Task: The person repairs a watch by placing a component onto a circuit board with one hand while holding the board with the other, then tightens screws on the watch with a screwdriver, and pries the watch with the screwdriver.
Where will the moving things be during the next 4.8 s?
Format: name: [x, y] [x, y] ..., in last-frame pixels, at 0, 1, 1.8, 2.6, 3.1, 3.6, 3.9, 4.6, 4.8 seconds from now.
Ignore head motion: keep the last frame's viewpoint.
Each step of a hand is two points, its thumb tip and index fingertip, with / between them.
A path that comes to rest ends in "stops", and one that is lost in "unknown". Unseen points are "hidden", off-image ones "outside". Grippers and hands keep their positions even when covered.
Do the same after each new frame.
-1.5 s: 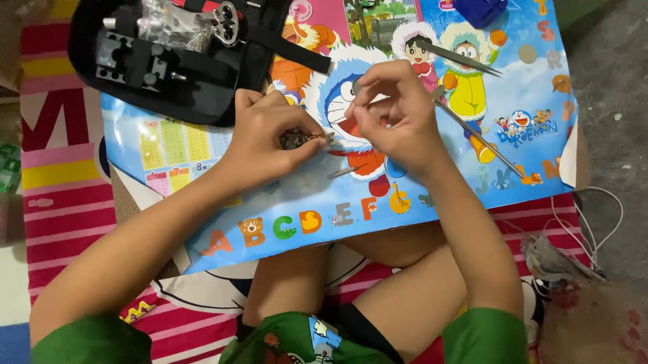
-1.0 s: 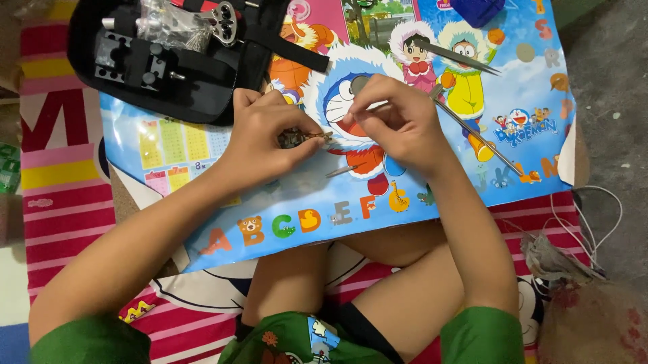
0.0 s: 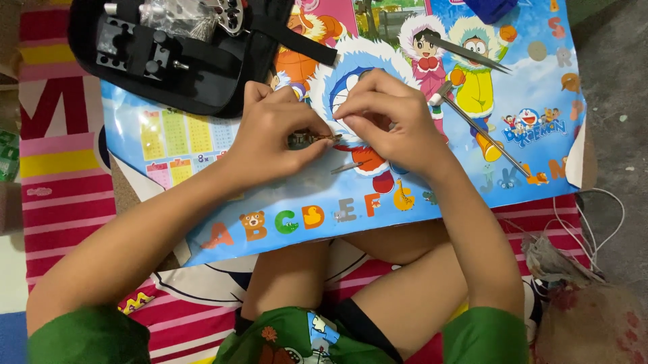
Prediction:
gold metal-band wristwatch: [303, 140] [298, 132] [309, 138] [307, 140] [307, 138] [307, 139] [305, 138] [295, 133] [290, 130]
left hand: [327, 143]/[327, 139] [326, 139]/[320, 138] [326, 137]/[321, 139] [324, 137]/[319, 139] [325, 136]/[318, 138] [333, 135]/[320, 135] [333, 133]/[321, 133] [327, 134]/[324, 135] [322, 131]/[322, 130]

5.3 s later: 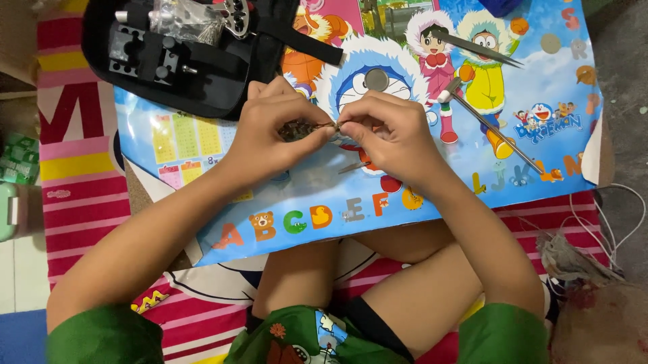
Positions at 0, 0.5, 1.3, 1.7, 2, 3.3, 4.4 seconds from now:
right hand: [344, 120]/[336, 119] [347, 125]/[339, 124] [349, 116]/[339, 114] [344, 122]/[335, 117] [341, 124]/[333, 123] [340, 128]/[319, 109] [337, 139]/[334, 127]

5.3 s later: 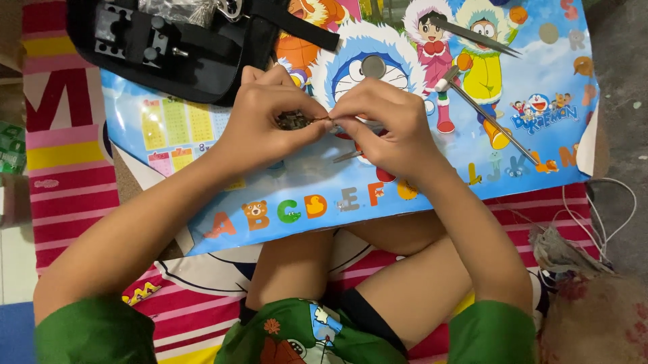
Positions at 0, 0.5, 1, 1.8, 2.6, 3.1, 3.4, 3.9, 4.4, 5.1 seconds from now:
right hand: [343, 123]/[337, 117] [346, 121]/[343, 117] [338, 122]/[334, 119] [337, 120]/[333, 118] [337, 119]/[337, 122] [337, 120]/[333, 118] [338, 118]/[336, 119] [337, 118]/[337, 120] [340, 120]/[329, 105] [339, 124]/[332, 115]

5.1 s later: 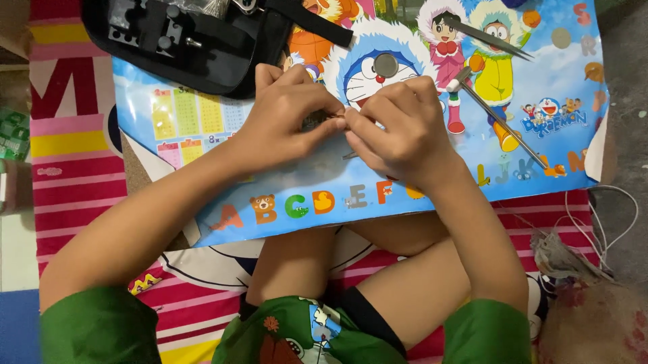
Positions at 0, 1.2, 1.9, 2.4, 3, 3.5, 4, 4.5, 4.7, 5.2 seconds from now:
gold metal-band wristwatch: [315, 119] [329, 129] [297, 125] [295, 126] [354, 121] [344, 110] [334, 99] [324, 89] stops
small metal hammer: [501, 122] [501, 122] [501, 122] [501, 122] [501, 122] [501, 122] [504, 91] [411, 109] [410, 110] [407, 114]
left hand: [345, 125]/[337, 121] [347, 125]/[343, 120] [337, 124]/[348, 126] [334, 135]/[347, 124] [348, 101]/[342, 112] [338, 89]/[341, 89] [335, 87]/[330, 88] [331, 92]/[329, 85] [335, 91]/[331, 87] [338, 90]/[332, 88]
right hand: [352, 121]/[346, 111] [359, 125]/[359, 123] [359, 119]/[364, 133] [361, 116]/[366, 135] [363, 93]/[368, 114] [466, 77]/[489, 82] [483, 72]/[491, 73] [380, 91]/[372, 77] [381, 93]/[373, 83] [375, 104]/[367, 88]

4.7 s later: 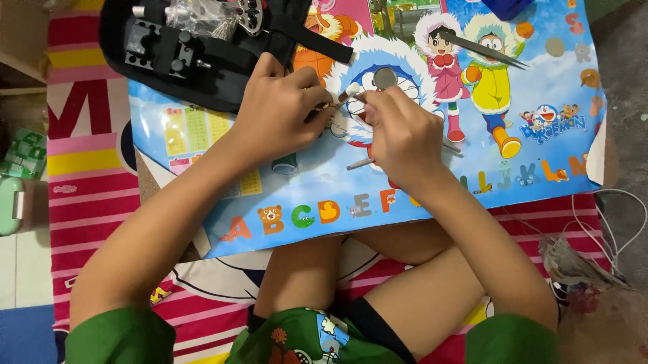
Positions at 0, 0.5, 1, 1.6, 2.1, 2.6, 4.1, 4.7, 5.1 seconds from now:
gold metal-band wristwatch: [320, 107] [322, 108] [322, 117] [333, 128] [334, 119] [333, 125] [334, 81] [350, 103] [356, 191]
left hand: [331, 106]/[326, 103] [334, 105]/[328, 104] [330, 125]/[335, 118] [340, 140]/[345, 131] [320, 133]/[335, 111] [303, 148]/[332, 100] [285, 66]/[287, 54] [303, 88]/[308, 81] [298, 168]/[298, 168]
right hand: [375, 106]/[366, 98] [369, 117]/[360, 102] [383, 104]/[375, 95] [343, 135]/[336, 121] [368, 111]/[368, 108] [387, 104]/[387, 94] [397, 103]/[394, 93] [404, 124]/[399, 125] [437, 150]/[428, 161]

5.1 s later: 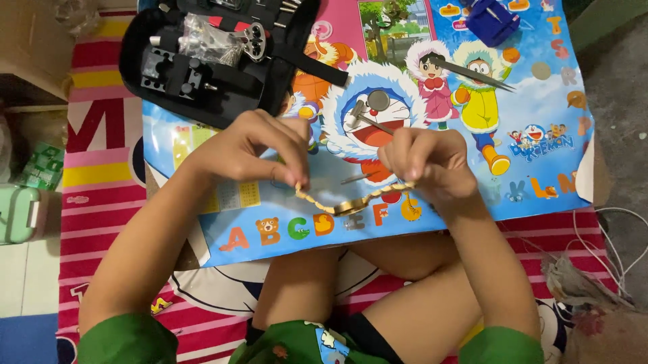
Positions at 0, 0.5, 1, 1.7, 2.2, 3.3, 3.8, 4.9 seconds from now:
gold metal-band wristwatch: [349, 207] [348, 124] [339, 139] [350, 178] [357, 164] [345, 147] hidden [346, 183]
left hand: [297, 185]/[297, 185] [316, 132]/[320, 132] [288, 127]/[306, 113] [356, 203]/[364, 164] [343, 162]/[347, 183] [334, 149]/[339, 153] [304, 122]/[311, 131] [349, 181]/[356, 182]
right hand: [423, 171]/[416, 180] [401, 132]/[390, 138] [411, 128]/[402, 137] [376, 170]/[373, 175] [364, 148]/[358, 156] [357, 136]/[353, 145] [420, 103]/[412, 105] [400, 139]/[392, 138]

